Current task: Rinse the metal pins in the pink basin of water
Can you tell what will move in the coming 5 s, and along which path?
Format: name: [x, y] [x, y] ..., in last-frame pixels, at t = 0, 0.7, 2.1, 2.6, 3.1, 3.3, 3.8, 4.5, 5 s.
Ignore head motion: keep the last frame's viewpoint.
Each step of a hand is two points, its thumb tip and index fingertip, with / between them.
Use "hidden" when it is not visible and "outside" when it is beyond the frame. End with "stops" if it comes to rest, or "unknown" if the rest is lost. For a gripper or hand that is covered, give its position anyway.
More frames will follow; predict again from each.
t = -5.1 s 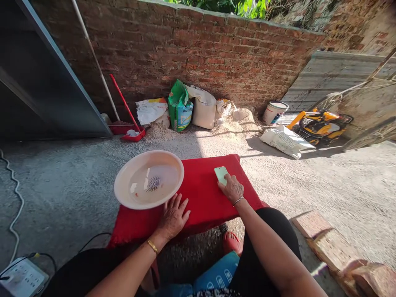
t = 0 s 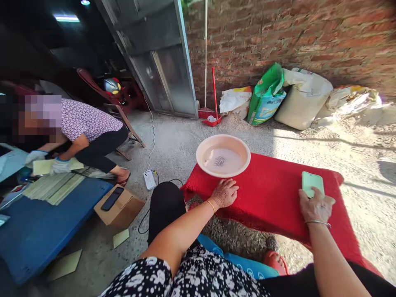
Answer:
light green scrub brush: [313, 186] [309, 185] [282, 180] [291, 184] [297, 188] [321, 193] [317, 190] [349, 200] [346, 196]
right hand: [301, 189]/[312, 186] [298, 187]/[307, 184] [275, 186]/[279, 180] [283, 190]/[290, 183] [292, 195]/[301, 189] [311, 197]/[322, 195] [310, 194]/[320, 191] [335, 200]/[349, 201] [334, 198]/[347, 199]

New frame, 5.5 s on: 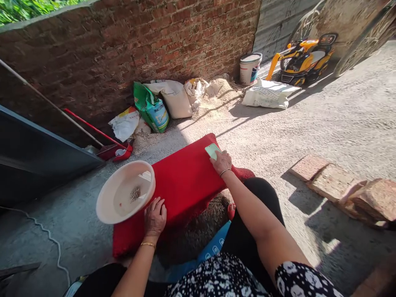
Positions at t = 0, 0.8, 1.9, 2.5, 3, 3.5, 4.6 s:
light green scrub brush: [213, 152] [196, 163] [199, 154] [196, 165] [195, 171] [226, 168] [219, 161]
right hand: [211, 158]/[215, 152] [196, 170]/[198, 163] [196, 164]/[200, 154] [196, 178]/[199, 167] [193, 183]/[199, 174] [222, 176]/[228, 170] [216, 168]/[221, 162]

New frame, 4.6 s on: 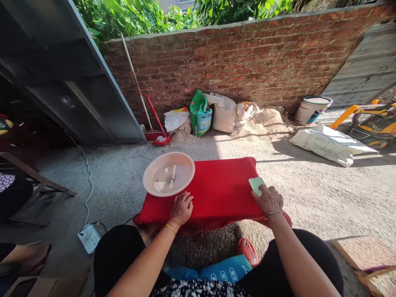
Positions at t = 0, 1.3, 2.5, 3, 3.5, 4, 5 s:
light green scrub brush: [257, 186] [240, 179] [236, 174] [249, 172] [226, 183] [231, 199] [235, 208]
right hand: [252, 192]/[258, 189] [240, 187]/[243, 179] [234, 180]/[237, 176] [243, 177]/[248, 174] [225, 192]/[228, 187] [232, 207]/[236, 200] [237, 214]/[240, 206]

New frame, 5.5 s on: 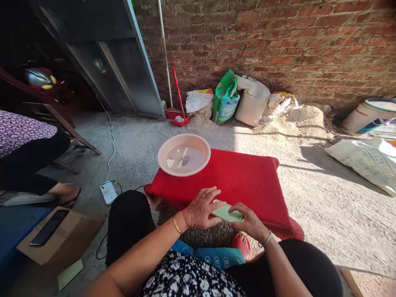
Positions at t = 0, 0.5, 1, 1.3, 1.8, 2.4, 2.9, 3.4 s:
light green scrub brush: [227, 214] [211, 217] [157, 187] [167, 189] [212, 205] [214, 202] [227, 208] [240, 218]
left hand: [217, 219]/[223, 203] [208, 227]/[213, 215] [157, 195]/[155, 185] [172, 198]/[166, 186] [212, 219]/[211, 201] [214, 215]/[214, 198] [226, 219]/[226, 201] [237, 228]/[238, 209]
right hand: [229, 220]/[230, 213] [219, 223]/[217, 216] [253, 201]/[257, 197] stops

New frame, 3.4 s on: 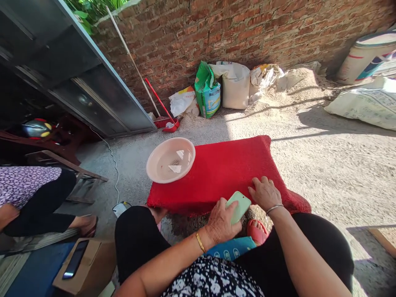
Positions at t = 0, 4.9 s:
left hand: [236, 218]/[234, 199] [184, 208]/[182, 195]

